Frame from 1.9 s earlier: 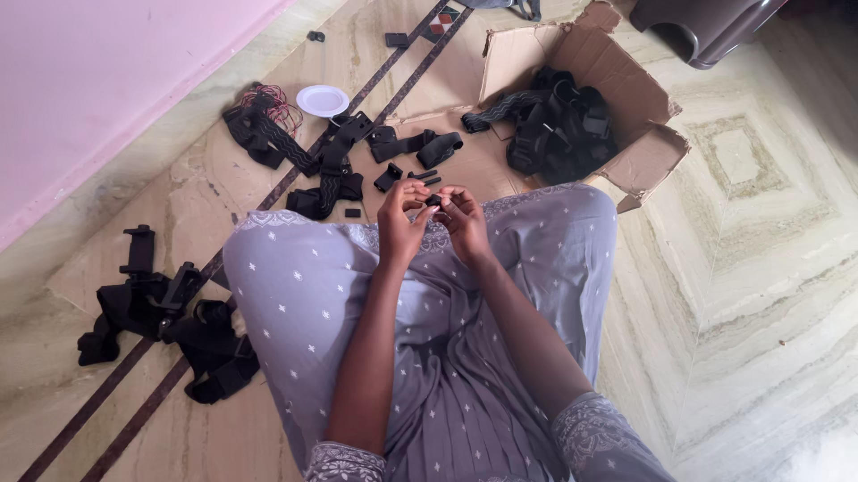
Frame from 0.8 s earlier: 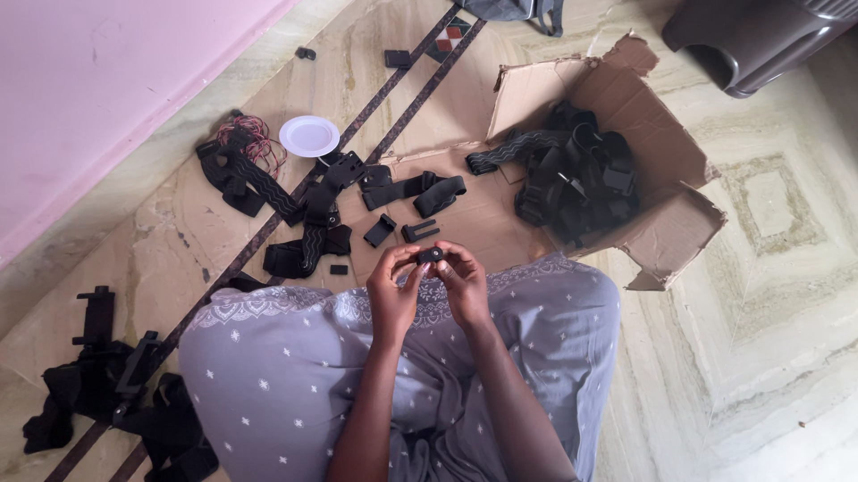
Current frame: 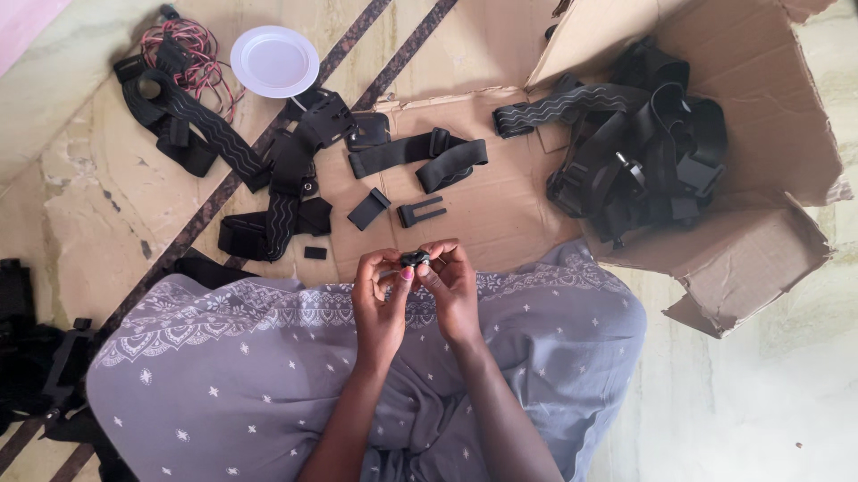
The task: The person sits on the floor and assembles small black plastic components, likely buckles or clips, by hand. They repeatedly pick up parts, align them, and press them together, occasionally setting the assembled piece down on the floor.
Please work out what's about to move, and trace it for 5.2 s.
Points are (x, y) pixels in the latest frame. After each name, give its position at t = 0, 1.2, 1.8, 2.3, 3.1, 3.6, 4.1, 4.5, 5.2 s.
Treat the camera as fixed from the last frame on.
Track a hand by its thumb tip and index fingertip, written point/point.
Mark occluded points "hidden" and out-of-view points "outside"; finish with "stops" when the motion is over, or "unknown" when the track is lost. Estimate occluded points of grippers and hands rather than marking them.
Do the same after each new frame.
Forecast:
small black plastic mount with metal screw: (414, 258) (415, 270) (425, 271) (427, 275) (438, 302) (439, 300) (416, 287) (425, 295) (415, 282)
left hand: (410, 267)/(402, 255) (408, 278)/(400, 252) (424, 286)/(415, 271) (425, 286)/(419, 289) (444, 318)/(437, 315) (440, 315)/(431, 308) (410, 298)/(413, 303) (424, 303)/(415, 308) (409, 293)/(411, 299)
right hand: (422, 267)/(432, 260) (426, 282)/(434, 255) (435, 270)/(430, 258) (436, 278)/(437, 258) (443, 305)/(440, 297) (459, 287)/(445, 303) (425, 293)/(421, 279) (433, 291)/(430, 293) (412, 290)/(424, 273)

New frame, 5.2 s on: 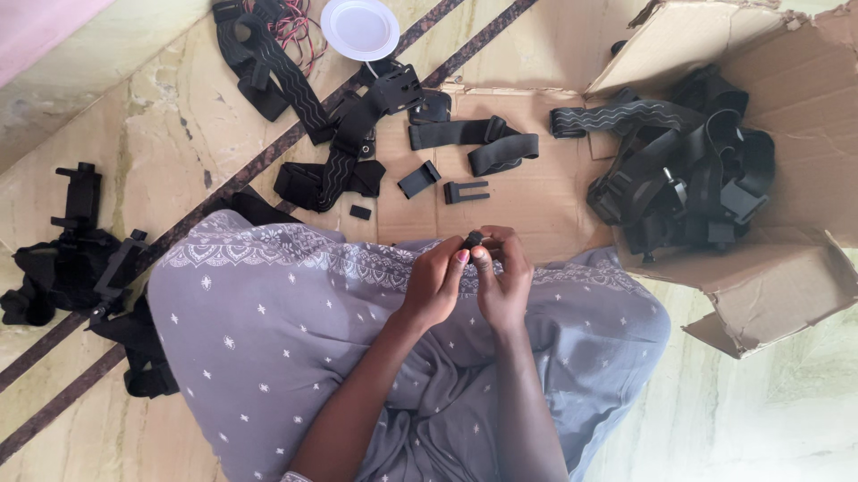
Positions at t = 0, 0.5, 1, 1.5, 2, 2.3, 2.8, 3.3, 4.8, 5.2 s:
left hand: (466, 249)/(464, 257) (479, 263)/(466, 261) (470, 253)/(466, 252) (476, 261)/(467, 261) (470, 249)/(467, 256) (471, 248)/(466, 251) (480, 261)/(469, 258) (469, 246)/(465, 253) (483, 262)/(466, 256) (467, 247)/(464, 249)
right hand: (472, 245)/(483, 233) (497, 251)/(483, 251) (474, 253)/(480, 236) (492, 249)/(484, 252) (504, 246)/(484, 243) (479, 238)/(482, 229) (501, 242)/(485, 256) (478, 239)/(486, 228) (506, 240)/(480, 245) (474, 242)/(481, 226)

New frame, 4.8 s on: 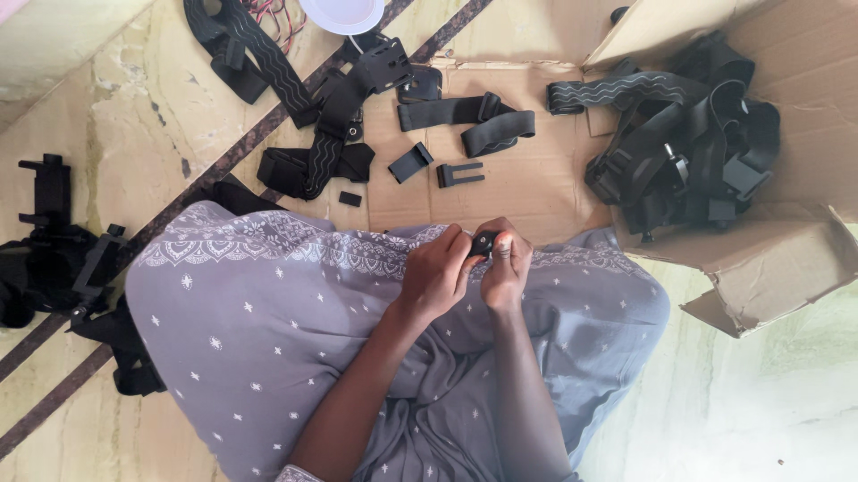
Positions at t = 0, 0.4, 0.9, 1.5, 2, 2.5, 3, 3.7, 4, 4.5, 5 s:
small black plastic mount with metal screw: (483, 244) (477, 231) (480, 234) (471, 225) (479, 237) (472, 223) (479, 232) (479, 235) (473, 223) (477, 226) (477, 232)
left hand: (483, 255)/(466, 249) (467, 241)/(463, 242) (477, 247)/(463, 240) (468, 237)/(462, 237) (475, 250)/(465, 241) (463, 233)/(458, 237) (475, 242)/(464, 245) (477, 243)/(463, 246) (465, 231)/(462, 239) (470, 238)/(462, 239) (471, 242)/(467, 243)
right hand: (507, 234)/(480, 238) (474, 235)/(481, 218) (499, 232)/(475, 232) (480, 229)/(477, 218) (503, 219)/(483, 236) (473, 223)/(472, 215) (502, 211)/(477, 234) (501, 220)/(484, 242) (486, 219)/(482, 218) (482, 224)/(483, 215) (498, 215)/(478, 234)

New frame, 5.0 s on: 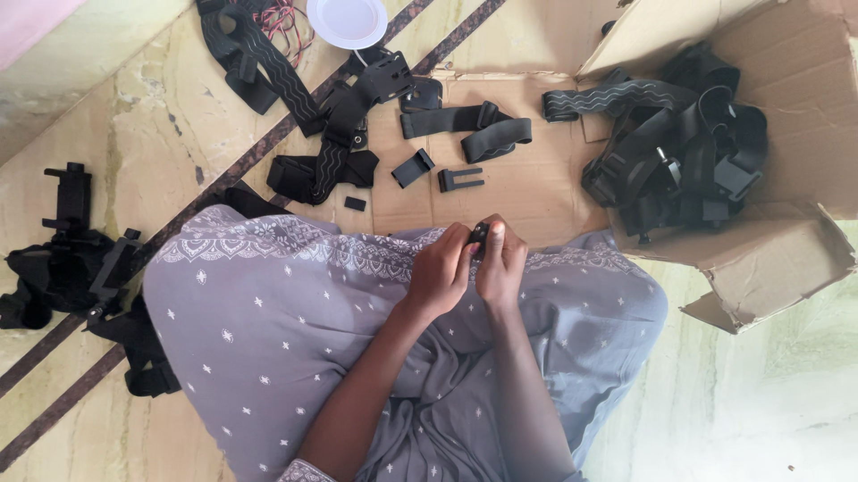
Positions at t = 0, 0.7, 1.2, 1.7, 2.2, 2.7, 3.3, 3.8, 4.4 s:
small black plastic mount with metal screw: (479, 234) (477, 238) (500, 303) (546, 420) (477, 255) (456, 152) (471, 155) (472, 153) (478, 176)
left hand: (473, 243)/(468, 245) (473, 248)/(464, 246) (480, 319)/(467, 304) (515, 431)/(492, 391) (464, 286)/(446, 268) (450, 166)/(447, 159) (467, 164)/(460, 166) (466, 167)/(459, 169) (471, 192)/(465, 189)
right hand: (499, 217)/(480, 237) (499, 219)/(476, 240) (533, 291)/(540, 271) (545, 444)/(581, 419) (476, 277)/(499, 234) (470, 177)/(494, 134) (498, 144)/(488, 146) (480, 177)/(501, 123) (482, 193)/(503, 146)

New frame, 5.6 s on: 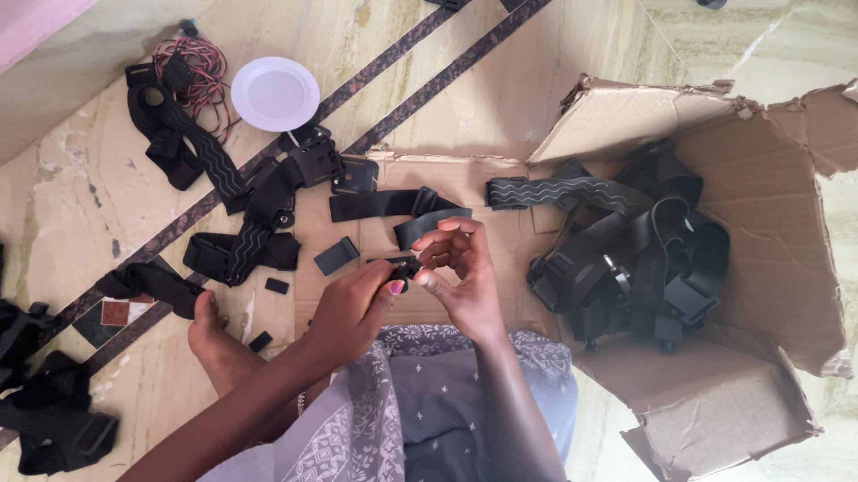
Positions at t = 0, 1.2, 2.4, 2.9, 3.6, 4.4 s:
left hand: (396, 282)/(396, 278) (394, 284)/(394, 276) (392, 286)/(389, 277) (394, 287)/(387, 280) (389, 285)/(387, 278) (394, 300)/(389, 247)
right hand: (413, 275)/(442, 230) (404, 286)/(436, 233) (404, 292)/(427, 232) (414, 270)/(425, 233) (407, 276)/(425, 230) (408, 273)/(419, 240)

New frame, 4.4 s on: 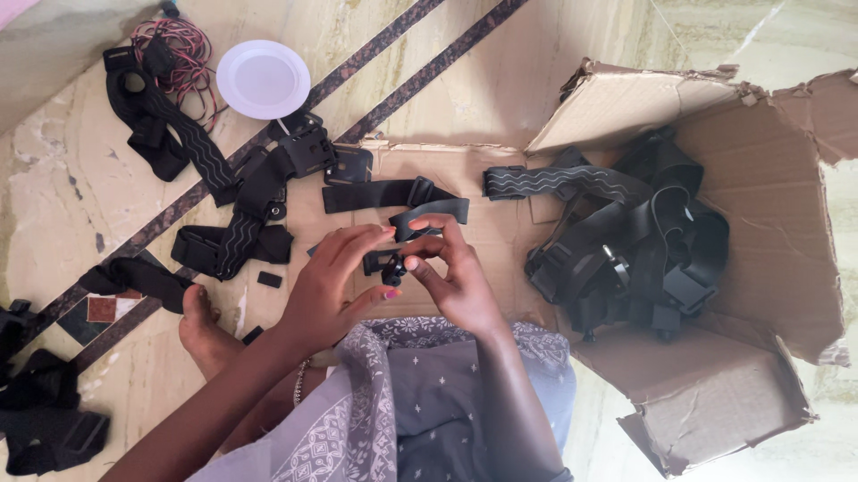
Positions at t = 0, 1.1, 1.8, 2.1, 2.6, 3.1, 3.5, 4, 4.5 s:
small black plastic mount with metal screw: (393, 269) (386, 265) (391, 298) (397, 283) (403, 294) (407, 303) (408, 283) stops
left hand: (391, 291)/(384, 237) (392, 283)/(380, 237) (374, 306)/(385, 267) (378, 292)/(389, 242) (396, 324)/(396, 265) (385, 307)/(386, 288) (392, 320)/(405, 277) (375, 281)/(388, 258) (404, 311)/(407, 261)
right hand: (404, 262)/(415, 227) (402, 271)/(404, 252) (405, 302)/(407, 284) (408, 284)/(412, 269) (412, 294)/(420, 279) (415, 297)/(422, 285) (419, 284)/(428, 268) stops

